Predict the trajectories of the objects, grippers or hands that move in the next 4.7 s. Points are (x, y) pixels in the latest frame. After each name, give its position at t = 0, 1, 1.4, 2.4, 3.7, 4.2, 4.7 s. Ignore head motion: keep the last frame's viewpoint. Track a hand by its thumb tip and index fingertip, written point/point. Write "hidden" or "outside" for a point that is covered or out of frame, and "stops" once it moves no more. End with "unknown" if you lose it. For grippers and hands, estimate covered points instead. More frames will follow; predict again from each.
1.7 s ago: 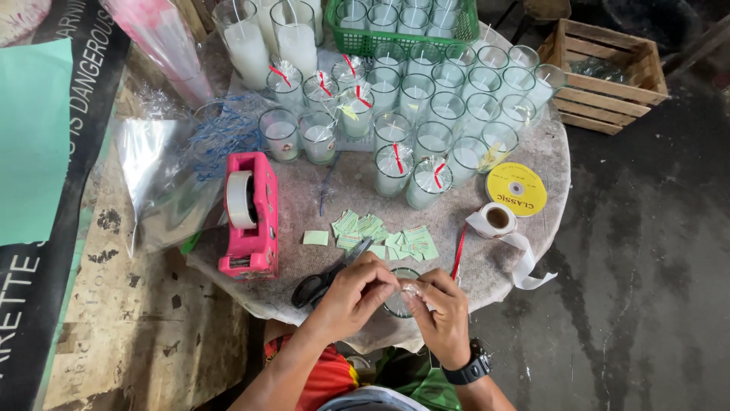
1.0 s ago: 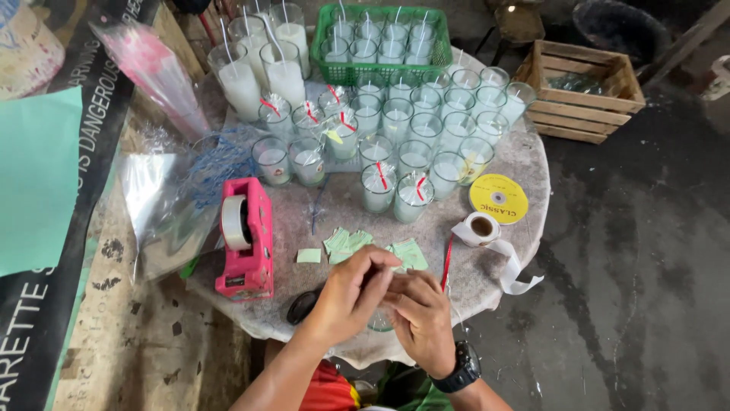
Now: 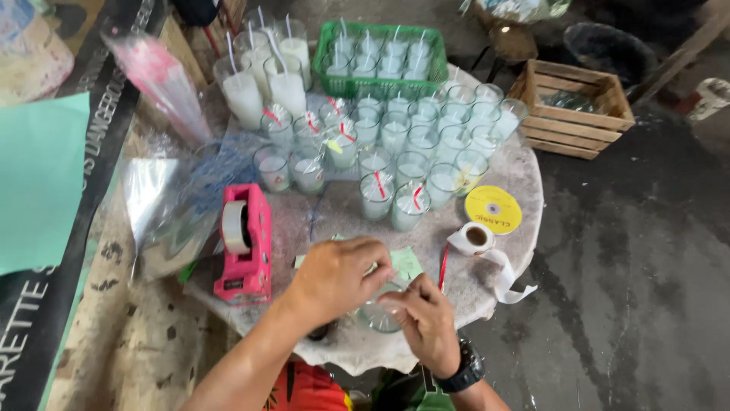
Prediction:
glass candle in clear wrap: (381, 311) (375, 356) (400, 247) (388, 296) (386, 290) (389, 295) (393, 300)
left hand: (392, 269)/(378, 271) (378, 278)/(386, 275) (395, 299)/(394, 307) (364, 302)/(369, 317) (383, 317)/(380, 334) (358, 272)/(360, 273) (386, 286)/(394, 288)
right hand: (393, 302)/(381, 298) (421, 302)/(408, 308) (440, 251)/(434, 263) (398, 292)/(396, 293) (394, 296)/(381, 289) (391, 286)/(387, 288) (399, 290)/(395, 284)

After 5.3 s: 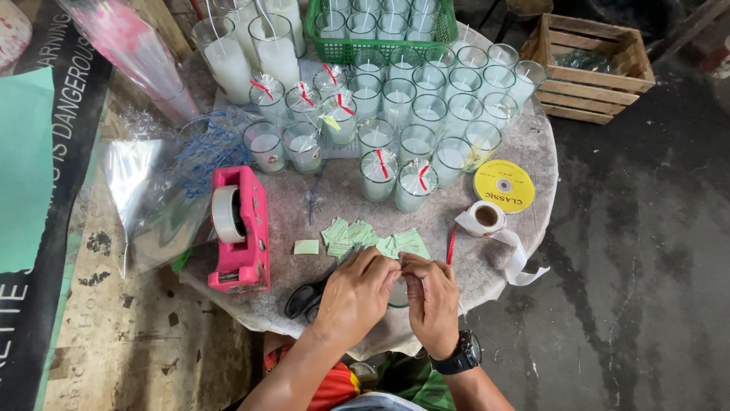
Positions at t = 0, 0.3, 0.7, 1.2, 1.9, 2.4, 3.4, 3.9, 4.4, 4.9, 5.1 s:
left hand: (398, 270)/(393, 272) (393, 267)/(389, 276) (400, 272)/(388, 284) (397, 276)/(386, 272) (394, 254)/(373, 262) (390, 251)/(375, 233) (406, 294)/(409, 294) (407, 278)/(398, 279) (404, 273)/(395, 284) (386, 272)/(370, 267) (382, 263)/(362, 261)
right hand: (412, 275)/(402, 274) (410, 280)/(404, 270) (404, 284)/(399, 282) (432, 302)/(425, 304) (426, 335)/(417, 337) (428, 302)/(410, 295) (410, 283)/(407, 278) (419, 281)/(417, 285) (417, 288)/(410, 285) (438, 304)/(437, 317) (435, 305)/(433, 317)

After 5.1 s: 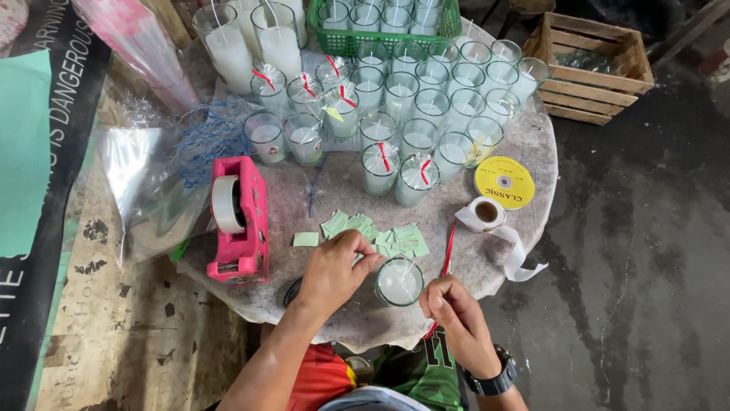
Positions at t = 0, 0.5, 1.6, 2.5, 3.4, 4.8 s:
black-handled scissors: (294, 292) (294, 292) (325, 279) (387, 337) (324, 258) (313, 268)
thin red ribbon: (448, 251) (448, 251) (448, 251) (448, 251) (471, 288) (457, 310)
left hand: (381, 257)/(362, 254) (332, 259)/(318, 257) (309, 307)/(318, 270) (392, 387)/(394, 357) (337, 309)/(338, 280) (419, 307)/(411, 301)
right hand: (435, 299)/(432, 311) (426, 299)/(422, 298) (395, 280)/(395, 280) (464, 296)/(441, 312) (437, 341)/(435, 351) (436, 307)/(432, 303)

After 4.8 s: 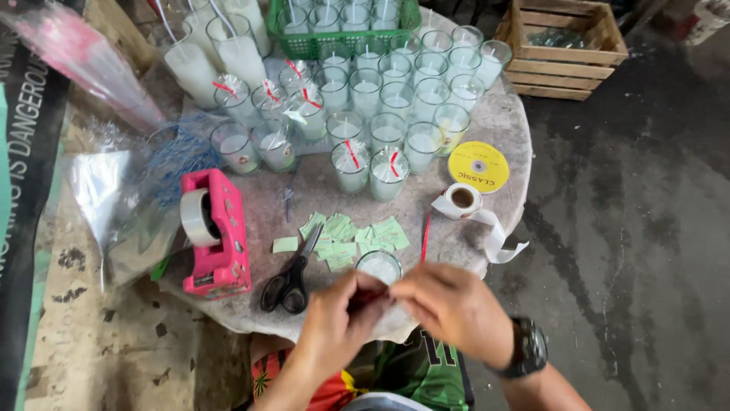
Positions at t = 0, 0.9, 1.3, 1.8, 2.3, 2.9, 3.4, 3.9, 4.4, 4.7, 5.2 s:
thin red ribbon: (394, 297) (374, 266) (367, 276) (357, 289) (352, 306) (355, 288) (354, 269) (343, 264) (324, 272) (322, 276) (322, 281)
left hand: (388, 300)/(379, 294) (361, 262)/(349, 267) (370, 291)/(367, 285) (373, 292)/(373, 291) (380, 285)/(375, 285) (367, 266)/(366, 272) (370, 264)/(368, 272) (361, 296)/(350, 302) (362, 293)/(351, 300) (361, 293)/(349, 308) (381, 320)/(370, 332)
right hand: (399, 298)/(396, 294) (402, 270)/(402, 272) (394, 296)/(391, 296) (390, 285)/(384, 276) (388, 281)/(386, 275) (388, 269)/(389, 268) (384, 275)/(385, 270) (391, 262)/(390, 261) (369, 278)/(369, 255) (377, 264)/(384, 271) (370, 260)/(375, 264)

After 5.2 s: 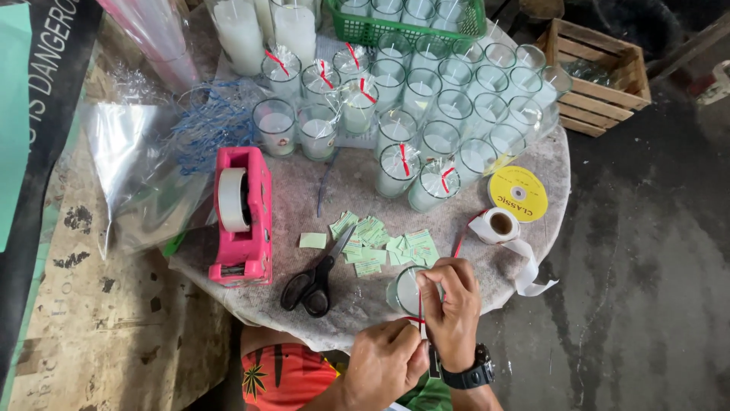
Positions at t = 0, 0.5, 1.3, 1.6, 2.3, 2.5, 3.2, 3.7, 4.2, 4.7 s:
glass candle in clear wrap: (409, 291) (409, 291) (409, 291) (409, 291) (409, 291) (409, 291) (409, 291) (409, 291) (411, 286) (356, 157)
black-handled scissors: (318, 273) (325, 265) (367, 328) (382, 350) (410, 338) (385, 321) (378, 274) (340, 266) (329, 289) (328, 297)
thin red ribbon: (421, 311) (446, 331) (446, 331) (451, 327) (495, 333) (516, 336) stops
left hand: (425, 342)/(409, 351) (320, 301)/(315, 279) (370, 368)/(379, 318) (390, 400)/(393, 359) (415, 377)/(407, 349) (384, 359)/(397, 312) (350, 295)/(376, 262) (321, 301)/(338, 257) (348, 301)/(319, 263) (342, 309)/(315, 272)
right hand: (422, 277)/(424, 281) (414, 319)/(450, 268) (454, 309)/(450, 283) (432, 310)/(427, 306) (456, 310)/(451, 310) (470, 281)/(465, 252) (429, 280)/(426, 275) (455, 308)/(453, 272) (402, 315)/(420, 247) (350, 179)/(344, 132)

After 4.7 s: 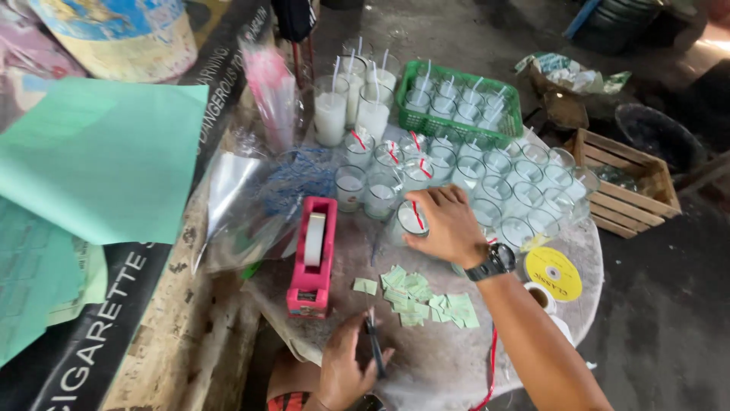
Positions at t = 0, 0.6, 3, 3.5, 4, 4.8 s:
left hand: (389, 351)/(369, 313) (387, 354)/(364, 313) (292, 117)/(294, 123) (284, 126)/(288, 129) (273, 67)/(281, 76) (438, 330)/(445, 287)
right hand: (408, 237)/(410, 199) (398, 177)/(396, 181) unknown

